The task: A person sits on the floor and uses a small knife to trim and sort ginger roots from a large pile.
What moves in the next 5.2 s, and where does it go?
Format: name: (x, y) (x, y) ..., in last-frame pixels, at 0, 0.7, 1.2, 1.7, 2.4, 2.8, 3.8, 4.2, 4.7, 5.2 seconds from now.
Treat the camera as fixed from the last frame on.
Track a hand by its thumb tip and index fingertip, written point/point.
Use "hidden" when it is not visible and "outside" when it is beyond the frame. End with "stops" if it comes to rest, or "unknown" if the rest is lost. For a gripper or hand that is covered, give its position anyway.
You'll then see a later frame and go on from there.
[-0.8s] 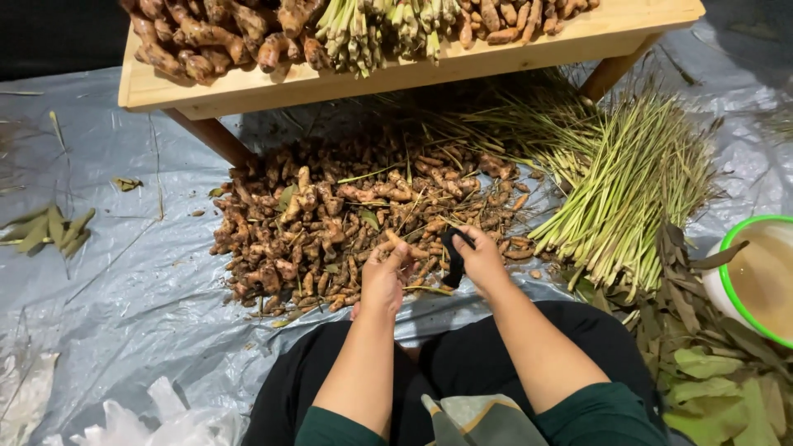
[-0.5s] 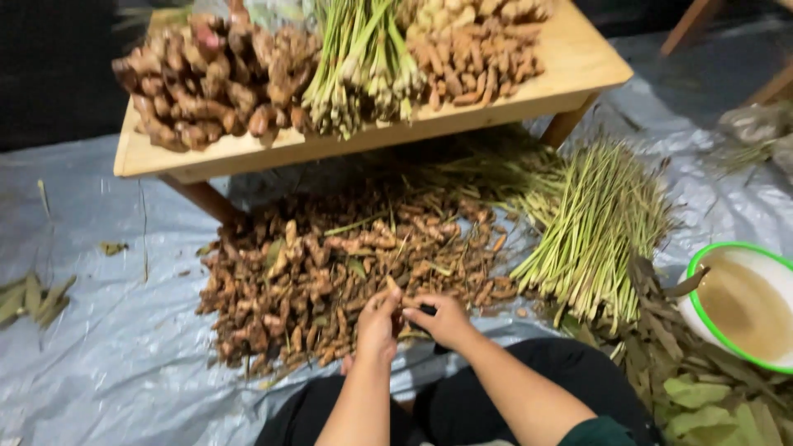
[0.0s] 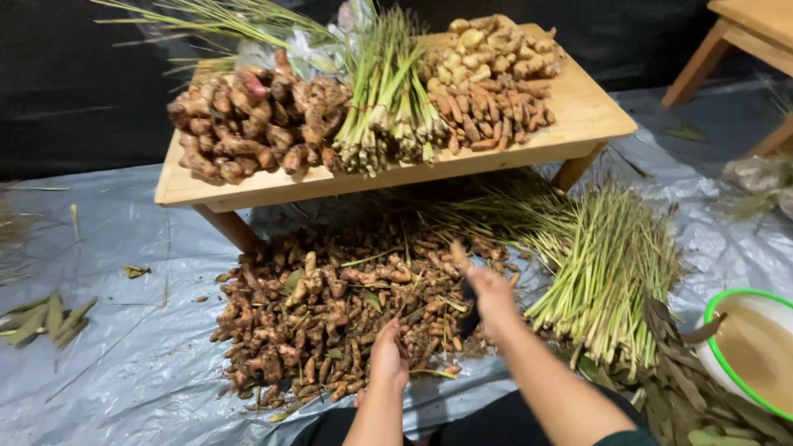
black cloth: (468, 307) (477, 322) (483, 358) (449, 376) (447, 373) (448, 370) (452, 371) (463, 368) (471, 366) (447, 371)
small brown root: hidden hidden (414, 344) (425, 356) (436, 373) (435, 368) (426, 361) (418, 358) (419, 352) (423, 360)
left hand: (393, 326)/(396, 317) (402, 318)/(401, 306) (405, 338)/(403, 324) (429, 357)/(422, 341) (447, 374)/(436, 356) (445, 370)/(431, 356) (436, 369)/(425, 364) (424, 365)/(417, 351) (416, 357)/(418, 341) (434, 378)/(427, 350)
right hand: (469, 263)/(463, 274) (480, 293)/(475, 300) (487, 331)/(465, 334) (434, 381)/(437, 365) (452, 365)/(443, 367) (447, 356)/(440, 359) (433, 365)/(432, 363) (473, 329)/(473, 332) (483, 335)/(476, 337) (436, 373)/(434, 355)

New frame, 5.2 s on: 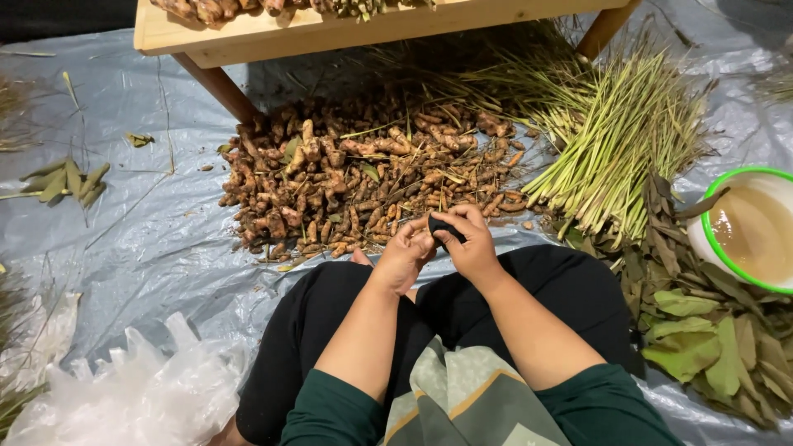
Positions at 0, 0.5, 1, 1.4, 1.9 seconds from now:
black cloth: (445, 228) (425, 238) (424, 233) (422, 238) (436, 238)
left hand: (432, 242)/(428, 219) (412, 225)/(411, 213) (415, 225)/(416, 214) (407, 222)/(407, 209) (418, 227)/(419, 215)
right hand: (434, 229)/(433, 213) (416, 250)/(416, 241) (426, 236)/(415, 235) (426, 231)/(417, 230) (441, 218)/(429, 218)

